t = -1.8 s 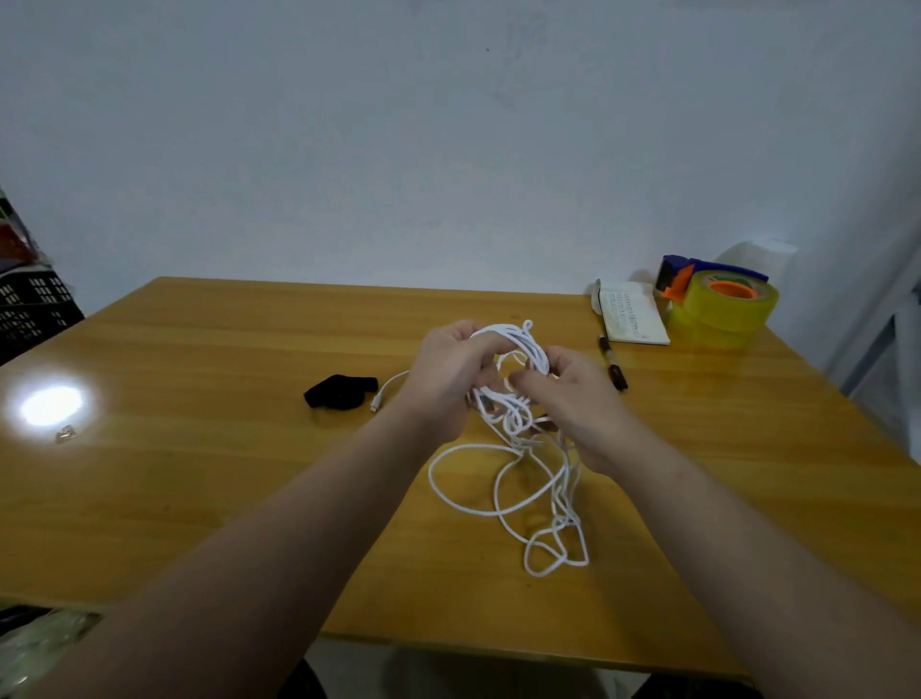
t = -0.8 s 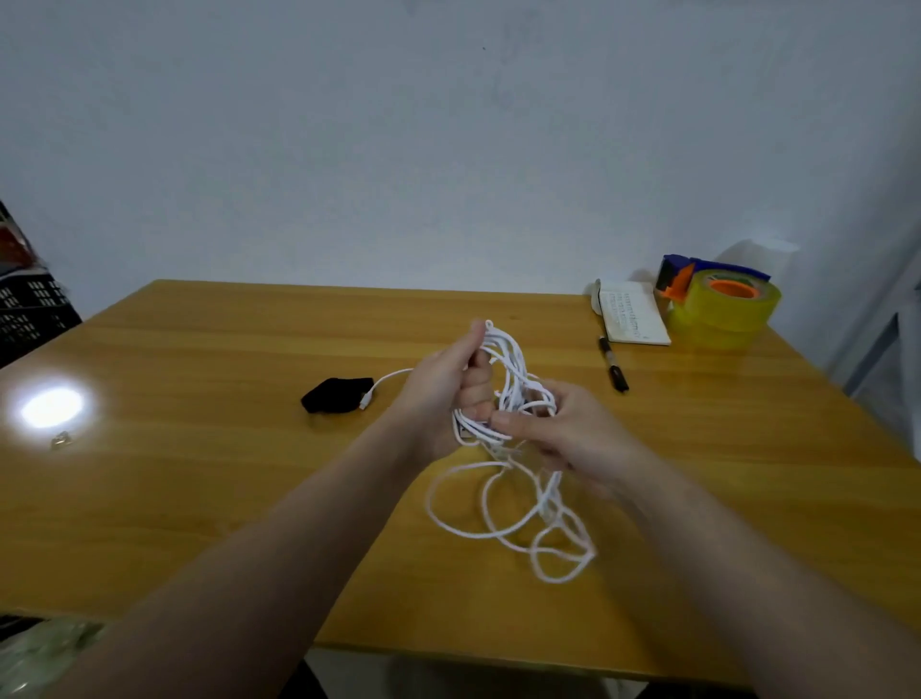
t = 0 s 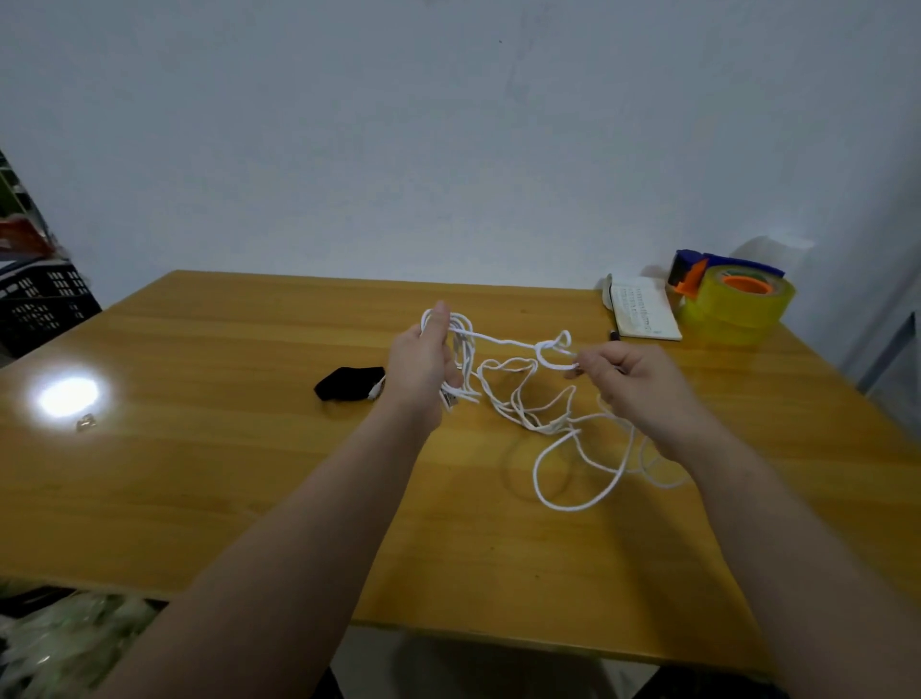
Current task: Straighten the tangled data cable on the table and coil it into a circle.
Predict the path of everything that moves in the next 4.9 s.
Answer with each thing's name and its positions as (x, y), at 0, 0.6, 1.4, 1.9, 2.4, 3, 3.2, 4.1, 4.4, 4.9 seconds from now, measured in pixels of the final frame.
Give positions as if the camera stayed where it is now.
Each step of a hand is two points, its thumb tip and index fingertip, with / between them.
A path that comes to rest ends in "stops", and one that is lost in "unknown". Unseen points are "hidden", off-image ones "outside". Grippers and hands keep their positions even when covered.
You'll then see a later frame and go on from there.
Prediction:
white data cable: (507, 392) (511, 405) (505, 386) (515, 372) (566, 388) (483, 299) (474, 299) (539, 379) (573, 394) (569, 388)
left hand: (444, 306)/(450, 335) (446, 322)/(455, 346) (425, 338)/(428, 371) (499, 263)/(491, 303) (552, 301)/(526, 351) (455, 228)/(481, 243) (445, 239)/(454, 241) (565, 314)/(577, 339) (573, 276)/(537, 337) (588, 325)/(594, 324)
right hand: (576, 353)/(564, 374) (648, 314)/(637, 350) (673, 298)/(677, 341) (552, 304)/(570, 286) (572, 277)/(608, 308) (543, 375)/(542, 384) (553, 405)/(522, 388) (560, 325)/(632, 318) (575, 324)/(545, 312) (578, 309)/(559, 318)

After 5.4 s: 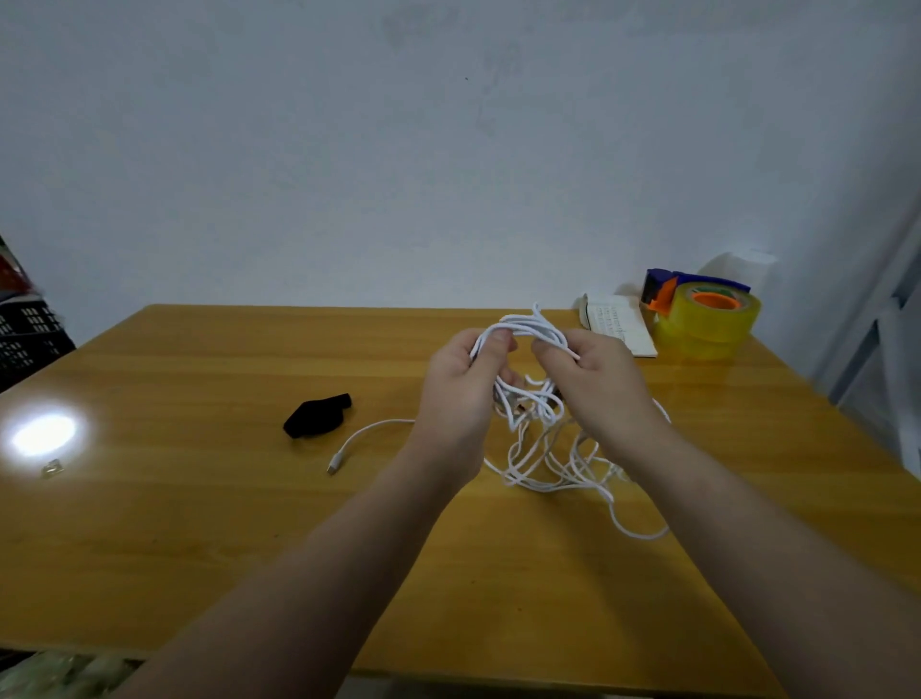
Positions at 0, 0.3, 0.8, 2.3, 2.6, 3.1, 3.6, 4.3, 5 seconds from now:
white data cable: (535, 406) (527, 421) (529, 406) (467, 393) (408, 377) (462, 408) (534, 463) (469, 377) (455, 368)
left hand: (501, 329)/(517, 349) (497, 344)/(514, 369) (506, 353)/(526, 366) (443, 322)/(436, 360) (374, 339)/(403, 339) (463, 367)/(461, 376) (510, 383)/(501, 427) (474, 324)/(459, 378) (435, 282)/(433, 311)
right hand: (534, 341)/(545, 375) (530, 365)/(535, 393) (536, 351)/(521, 357) (529, 382)/(547, 393) (529, 425)/(495, 399) (504, 447)/(446, 453) (501, 409)/(523, 402) (578, 367)/(572, 371) (548, 371)/(540, 359)

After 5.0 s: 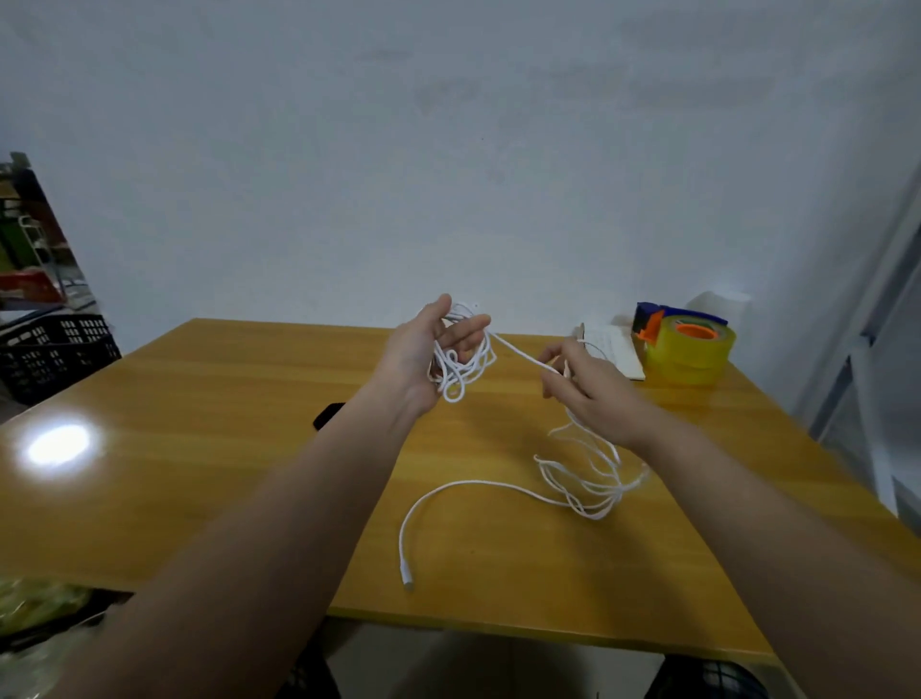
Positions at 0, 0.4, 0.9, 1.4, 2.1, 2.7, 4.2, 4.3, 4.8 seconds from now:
white data cable: (466, 368) (464, 371) (507, 331) (501, 370) (464, 389) (472, 370) (460, 354) (468, 360) (507, 383)
left hand: (453, 300)/(451, 321) (435, 310)/(449, 321) (498, 278)/(514, 288) (510, 338)/(501, 341) (477, 406)/(440, 393) (501, 375)/(469, 390) (472, 357)/(466, 352) (483, 364)/(481, 364) (542, 399)/(502, 406)
right hand: (540, 373)/(534, 364) (603, 356)/(588, 362) (531, 418)/(512, 408) (509, 387)/(517, 386) (543, 375)/(572, 383) (492, 358)/(494, 377) (526, 416)/(458, 413) (537, 402)/(474, 403) (519, 383)/(560, 389)

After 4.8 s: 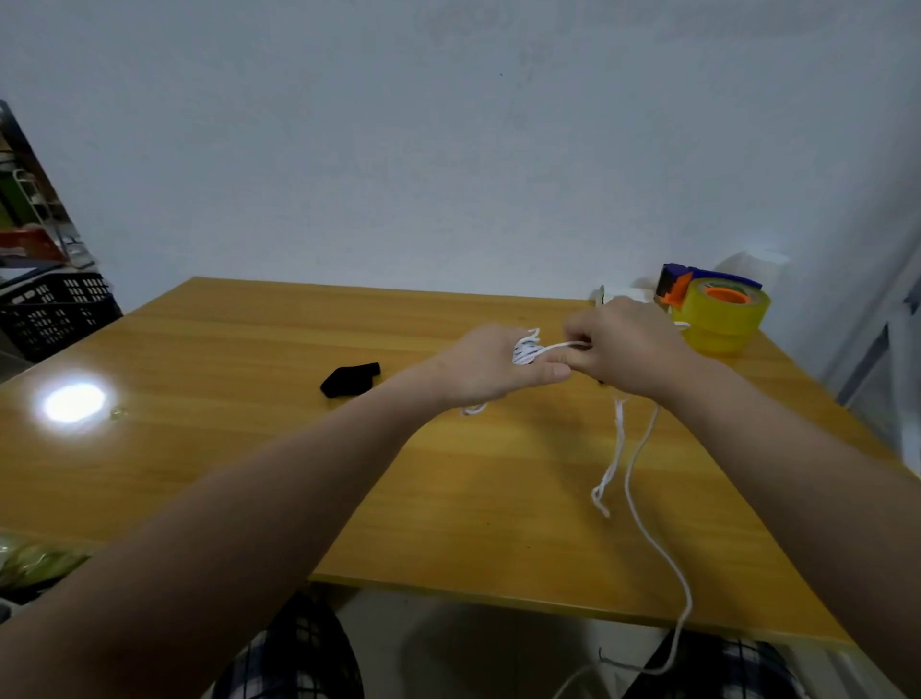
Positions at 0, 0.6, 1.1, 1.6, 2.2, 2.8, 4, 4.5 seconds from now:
white data cable: (530, 349) (473, 344) (504, 378) (457, 334) (516, 382) (498, 376) (529, 321) (474, 295)
left hand: (568, 367)/(523, 374) (477, 290)/(462, 326) (460, 333)/(435, 360) (466, 289)/(455, 319) (479, 324)/(458, 352) (478, 335)/(457, 367) (531, 253)/(562, 267) (469, 254)/(464, 255)
right hand: (541, 349)/(588, 356) (600, 314)/(580, 332) (592, 293)/(580, 295) (526, 368)/(522, 362) (554, 322)/(532, 331) (551, 299)/(536, 305) (540, 368)/(556, 372) (502, 437)/(481, 405)

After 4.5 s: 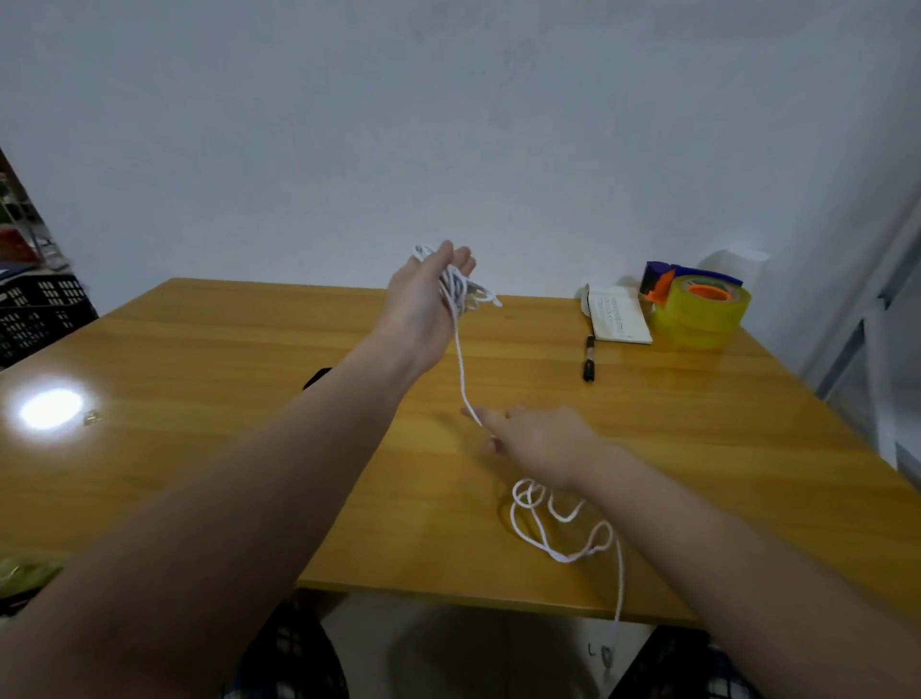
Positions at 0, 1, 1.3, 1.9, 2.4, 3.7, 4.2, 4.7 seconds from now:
white data cable: (458, 294) (551, 386) (509, 373) (477, 373) (528, 349) (470, 345) (473, 365) (461, 330)
left hand: (452, 252)/(447, 254) (546, 321)/(509, 382) (504, 362)/(460, 386) (490, 401)/(458, 399) (483, 363)/(440, 393) (452, 269)/(435, 313) (490, 310)/(453, 337) (439, 264)/(429, 294)
right hand: (487, 436)/(466, 405) (510, 377)/(541, 360) (566, 327)/(582, 352) (522, 349)/(522, 370) (574, 291)/(555, 307) (554, 351)/(568, 351) (544, 296)/(540, 328) (532, 370)/(542, 392)

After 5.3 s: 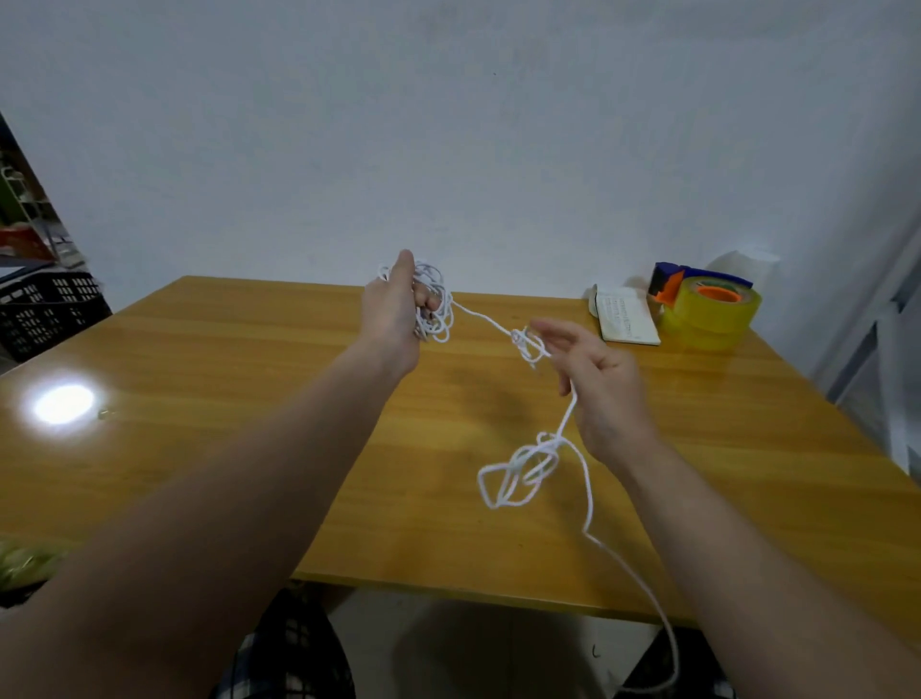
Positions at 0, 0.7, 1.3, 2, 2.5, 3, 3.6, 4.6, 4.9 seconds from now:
white data cable: (439, 313) (463, 295) (416, 333) (472, 347) (464, 325) (528, 305) (481, 350) (491, 371) (492, 329)
left hand: (407, 256)/(417, 283) (450, 248)/(449, 262) (404, 285)/(407, 305) (423, 282)/(406, 278) (479, 366)/(459, 319) (542, 342)/(518, 303) (492, 314)/(494, 338) (499, 325)/(459, 364) (477, 244)/(447, 286)
right hand: (544, 361)/(543, 387) (502, 380)/(513, 405) (553, 332)/(571, 370) (523, 388)/(561, 427) (590, 352)/(584, 369) (528, 384)/(512, 381) (501, 372)/(483, 375) (612, 299)/(595, 317) (605, 343)/(587, 383)

